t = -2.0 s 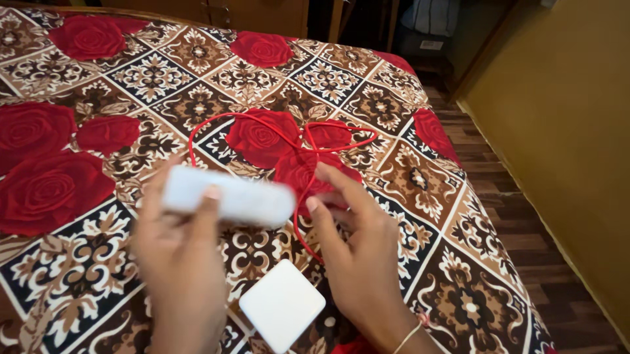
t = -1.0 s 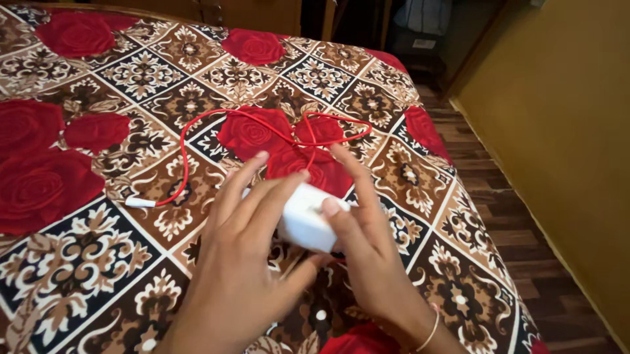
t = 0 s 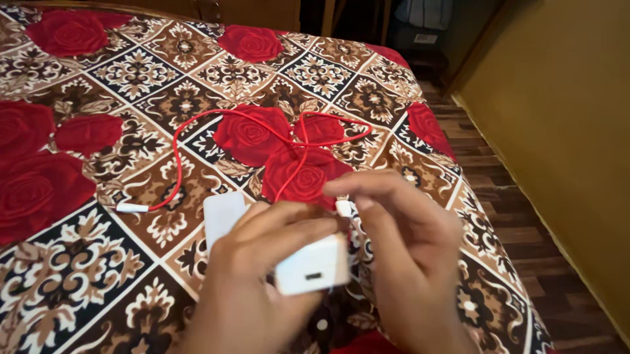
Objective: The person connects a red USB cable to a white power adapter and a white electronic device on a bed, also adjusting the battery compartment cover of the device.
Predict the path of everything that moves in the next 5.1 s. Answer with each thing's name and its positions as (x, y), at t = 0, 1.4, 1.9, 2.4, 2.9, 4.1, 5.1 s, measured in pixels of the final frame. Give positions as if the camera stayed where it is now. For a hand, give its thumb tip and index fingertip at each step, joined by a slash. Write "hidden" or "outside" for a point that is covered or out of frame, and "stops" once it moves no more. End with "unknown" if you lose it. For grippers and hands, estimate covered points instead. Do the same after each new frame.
white power adapter: (311, 262) (265, 218) (260, 210) (254, 204) (258, 202) (279, 223) (257, 208)
left hand: (315, 277)/(329, 222) (264, 226)/(270, 187) (280, 227)/(264, 180) (270, 224)/(260, 174) (273, 218)/(256, 172) (276, 238)/(293, 199) (262, 224)/(272, 179)
right hand: (364, 204)/(335, 194) (230, 302)/(283, 211) (252, 262)/(292, 200) (252, 267)/(286, 195) (225, 303)/(280, 196) (329, 210)/(330, 194) (296, 231)/(289, 215)

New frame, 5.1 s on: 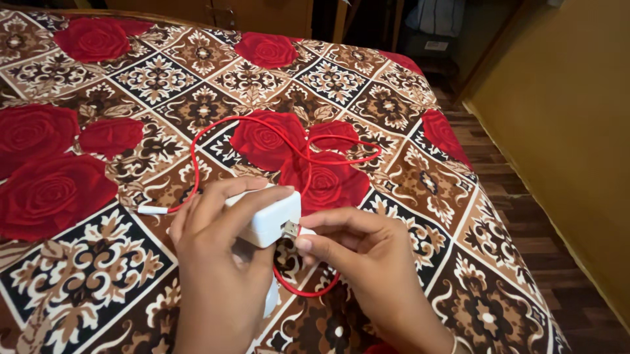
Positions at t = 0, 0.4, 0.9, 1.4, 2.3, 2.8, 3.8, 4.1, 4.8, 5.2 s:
white power adapter: (268, 218) (266, 219) (270, 219) (268, 217) (275, 219) (272, 215) (277, 222) (277, 211) (283, 203) (283, 203)
red USB cable: (308, 159) (308, 166) (304, 156) (305, 157) (309, 157) (310, 161) (298, 174) (303, 174) (315, 178) (311, 173)
left hand: (274, 234)/(285, 190) (264, 241)/(291, 199) (269, 241)/(256, 192) (271, 238)/(261, 197) (265, 244)/(271, 199) (265, 237)/(264, 191) (275, 235)/(276, 208) (291, 237)/(297, 200) (211, 223)/(190, 207) (216, 217)/(199, 204)
right hand: (307, 242)/(300, 226) (311, 243)/(308, 233) (324, 239)/(322, 227) (328, 250)/(328, 249) (326, 248)/(327, 241) (324, 228)/(332, 223) (310, 246)/(308, 256) (307, 236)/(310, 241) (312, 227)/(328, 201) (274, 257)/(308, 180)

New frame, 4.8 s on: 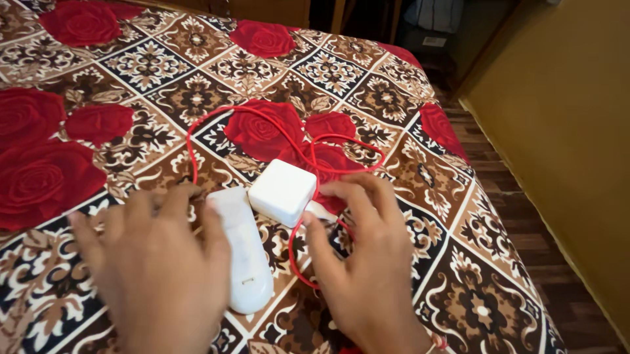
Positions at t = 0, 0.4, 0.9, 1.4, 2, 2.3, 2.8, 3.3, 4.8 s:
white power adapter: (282, 192) (282, 192) (284, 192) (287, 197) (298, 191) (297, 186) (287, 199) (285, 196) (306, 177)
white remote control: (242, 250) (242, 250) (229, 217) (224, 232) (212, 194) stops
red USB cable: (314, 166) (310, 162) (317, 167) (320, 171) (324, 148) (410, 201) (446, 236) (346, 258) (383, 130)
left hand: (207, 210)/(186, 193) (213, 204)/(195, 190) (257, 231)/(228, 180) (231, 206)/(195, 167) (282, 202)/(294, 160) (290, 228)/(320, 191) (301, 249)/(283, 170) (292, 247)/(301, 189) (303, 208)/(294, 161)
right hand: (310, 215)/(327, 190) (271, 245)/(308, 168) (295, 227)/(306, 179) (290, 241)/(308, 187) (290, 257)/(295, 206) (316, 219)/(315, 202) (371, 201)/(353, 198) (298, 253)/(309, 240) (331, 195)/(326, 162)

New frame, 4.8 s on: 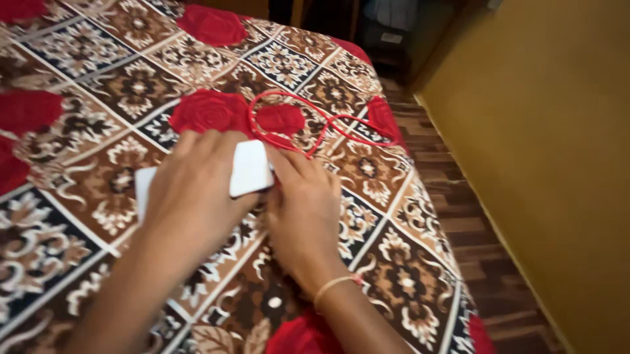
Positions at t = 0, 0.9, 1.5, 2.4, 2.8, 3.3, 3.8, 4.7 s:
white power adapter: (250, 167) (243, 143) stops
white remote control: (146, 197) (146, 197) (250, 188) (272, 213) (227, 253) (207, 203) (215, 212) (226, 271)
red USB cable: (328, 120) (358, 122) stops
left hand: (249, 198)/(238, 151) (219, 188)/(155, 129) (241, 144)/(241, 127) (241, 143)/(312, 174) (195, 122)/(201, 124) (206, 129)/(218, 130) (159, 137)/(162, 115) (148, 124)/(156, 127)
right hand: (274, 184)/(269, 151) (303, 192)/(328, 150) (269, 221)/(296, 142) (266, 196)/(298, 125) (246, 280)/(205, 242) (218, 234)/(196, 202) (227, 248)/(215, 214) (243, 236)/(245, 216)

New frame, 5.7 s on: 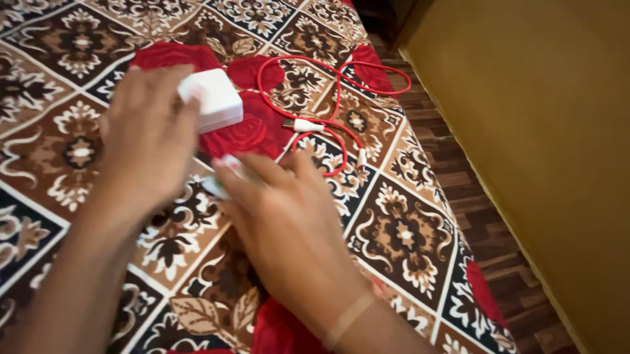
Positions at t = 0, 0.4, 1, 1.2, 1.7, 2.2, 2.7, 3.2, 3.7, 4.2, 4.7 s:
white power adapter: (213, 99) (201, 91) (183, 88) (200, 95) (192, 98) (198, 115) (183, 89) (158, 85) (130, 130) (153, 141) (187, 117)
white remote control: (224, 182) (234, 176) (211, 111) (224, 168) (219, 240) stops
left hand: (188, 91)/(175, 63) (202, 107)/(177, 65) (196, 98)/(223, 120) (175, 109)/(153, 85) (180, 139)/(118, 33) (127, 56)/(146, 47) (110, 44)/(141, 45) (114, 41)/(156, 44) (33, 49)/(68, 54) (71, 53)/(101, 65) (80, 55)/(97, 55)
right hand: (226, 206)/(218, 171) (226, 203)/(224, 170) (214, 108)/(206, 81) (233, 93)/(206, 113) (200, 122)/(184, 75) (198, 145)/(235, 133) (170, 112)/(184, 79) (154, 92)/(184, 36) (115, 179)/(139, 133) (160, 167)/(182, 107) (178, 141)/(193, 90)

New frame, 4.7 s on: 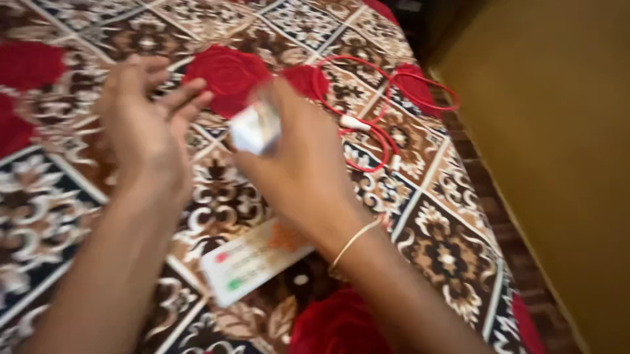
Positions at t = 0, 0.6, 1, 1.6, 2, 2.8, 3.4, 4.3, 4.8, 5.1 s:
white power adapter: (255, 129) (222, 155) (229, 121) (231, 124) (231, 99) (216, 93) (165, 50) (214, 120) (275, 143) (265, 125)
white remote control: (264, 256) (264, 256) (264, 256) (264, 256) (264, 256) (264, 256) (264, 256) (314, 136) (312, 89) (303, 94)
red USB cable: (390, 80) (390, 80) (390, 80) (358, 75) (352, 71) (337, 61) (324, 66) (317, 66) (334, 64) (331, 64)
left hand: (138, 58)/(151, 59) (159, 72)/(173, 75) (196, 58)/(224, 86) (261, 145)/(212, 98) (250, 163)/(233, 87) (239, 153)/(238, 109) (224, 99)/(188, 67) (243, 115)/(210, 117) (286, 140)/(277, 137) (249, 109)/(236, 110)
right hand: (227, 148)/(246, 98) (207, 167)/(217, 120) (257, 158)/(248, 94) (309, 141)/(303, 120) (298, 150)/(296, 129) (286, 144)/(278, 113) (335, 128)/(322, 105) (308, 167)/(322, 149) (316, 111)/(303, 85) (299, 116)/(296, 78)

